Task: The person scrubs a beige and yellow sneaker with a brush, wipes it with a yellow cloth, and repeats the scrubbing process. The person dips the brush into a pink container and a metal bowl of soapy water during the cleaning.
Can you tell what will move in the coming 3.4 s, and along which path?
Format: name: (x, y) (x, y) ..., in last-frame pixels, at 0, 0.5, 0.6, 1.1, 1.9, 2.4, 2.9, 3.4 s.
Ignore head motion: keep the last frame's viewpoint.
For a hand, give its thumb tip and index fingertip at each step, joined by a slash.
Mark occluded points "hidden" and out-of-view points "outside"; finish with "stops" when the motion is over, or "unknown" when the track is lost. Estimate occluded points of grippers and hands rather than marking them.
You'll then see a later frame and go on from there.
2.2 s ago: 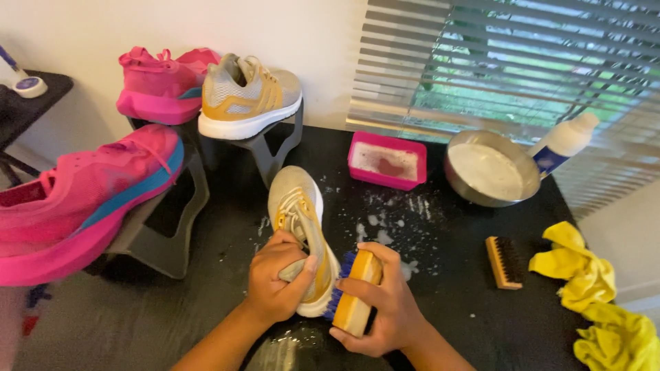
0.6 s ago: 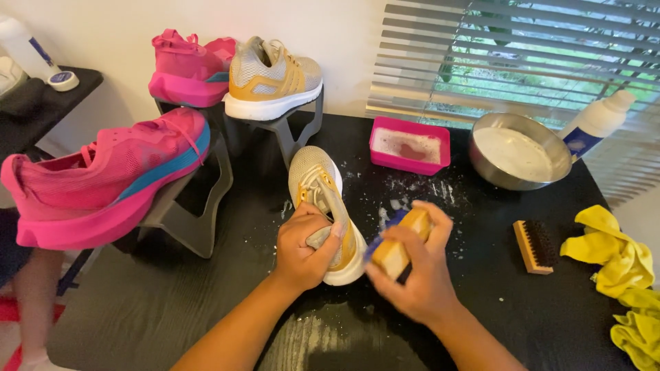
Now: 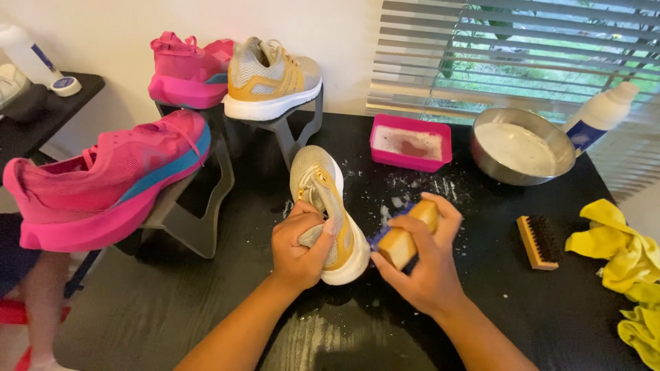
wooden brush with blue bristles: (407, 234) (362, 277) (394, 239) (365, 278) (408, 236) (374, 273) (405, 245) (383, 262)
left hand: (333, 221)/(321, 247) (342, 224)/(325, 249) (341, 223)/(322, 249) (344, 227)/(332, 249) (342, 228)/(326, 253) (344, 229)/(331, 252) (342, 228)/(326, 253) (351, 232)/(336, 255)
right hand: (369, 266)/(380, 234) (345, 303)/(352, 265) (360, 276)/(369, 244) (349, 308)/(356, 266) (371, 271)/(383, 238) (353, 303)/(361, 263) (371, 277)/(383, 244) (363, 298)/(371, 257)

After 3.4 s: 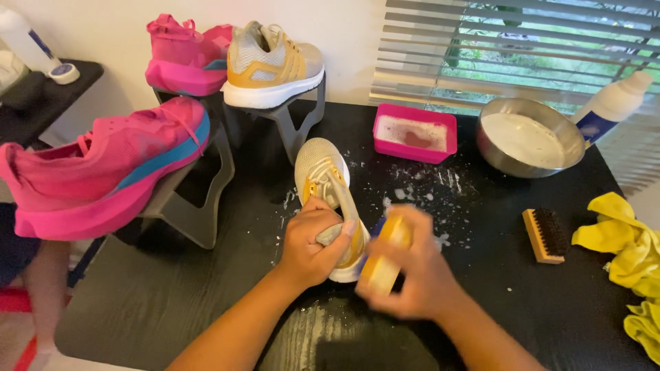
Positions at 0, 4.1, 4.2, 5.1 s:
wooden brush with blue bristles: (384, 255) (422, 224) stops
right hand: (362, 290)/(371, 249) (393, 241)/(409, 216) stops

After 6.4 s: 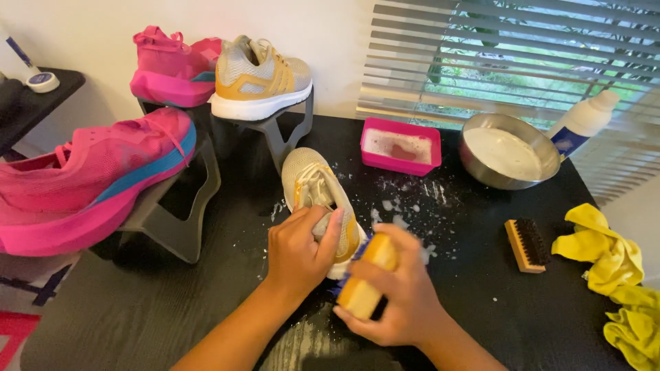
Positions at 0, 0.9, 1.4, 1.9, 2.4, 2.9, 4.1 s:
wooden brush with blue bristles: (366, 275) (407, 234) (366, 269) (408, 232) (361, 278) (399, 238) (360, 287)
left hand: (337, 214)/(325, 235) (330, 214)/(312, 242) (331, 217)/(318, 243) (325, 215)/(314, 242) (328, 217)/(317, 241) (321, 214)/(315, 236) (310, 208)/(307, 238)
right hand: (338, 314)/(350, 271) (375, 254)/(390, 228) (338, 304)/(349, 264) (376, 252)/(391, 226) (331, 313)/(343, 274) (363, 260)/(380, 233) (337, 321)/(343, 292)

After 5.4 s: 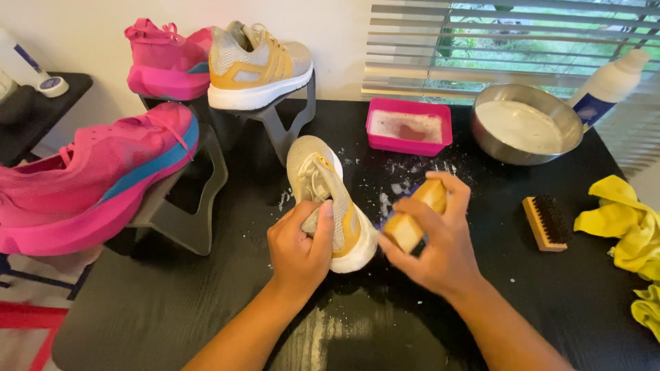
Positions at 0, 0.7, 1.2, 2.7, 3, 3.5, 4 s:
wooden brush with blue bristles: (415, 215) (413, 213) (383, 267) (377, 271) (404, 243) (383, 248) (416, 222)
left hand: (326, 208)/(326, 223) (332, 211)/(335, 230) (326, 213)/(325, 230) (323, 210)/(323, 229) (322, 210)/(324, 229) (333, 214)/(327, 237) (325, 210)/(332, 230)
right hand: (381, 240)/(397, 210) (386, 233)/(400, 206) (358, 316)/(365, 260) (347, 309)/(358, 267) (378, 275)/(387, 231) (358, 280)/(363, 240) (386, 243)/(401, 212)

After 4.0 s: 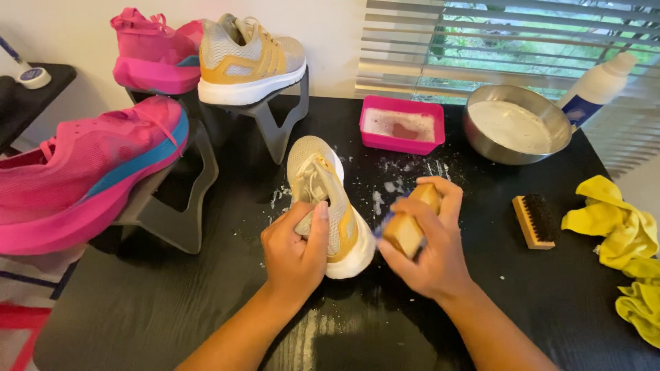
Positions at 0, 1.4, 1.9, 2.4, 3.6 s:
wooden brush with blue bristles: (410, 221) (406, 216) (389, 251) (380, 252) (416, 224)
right hand: (381, 242)/(395, 211) (376, 237)/(390, 209) (360, 291)/(368, 243) (351, 284)/(364, 241) (379, 240)/(395, 217)

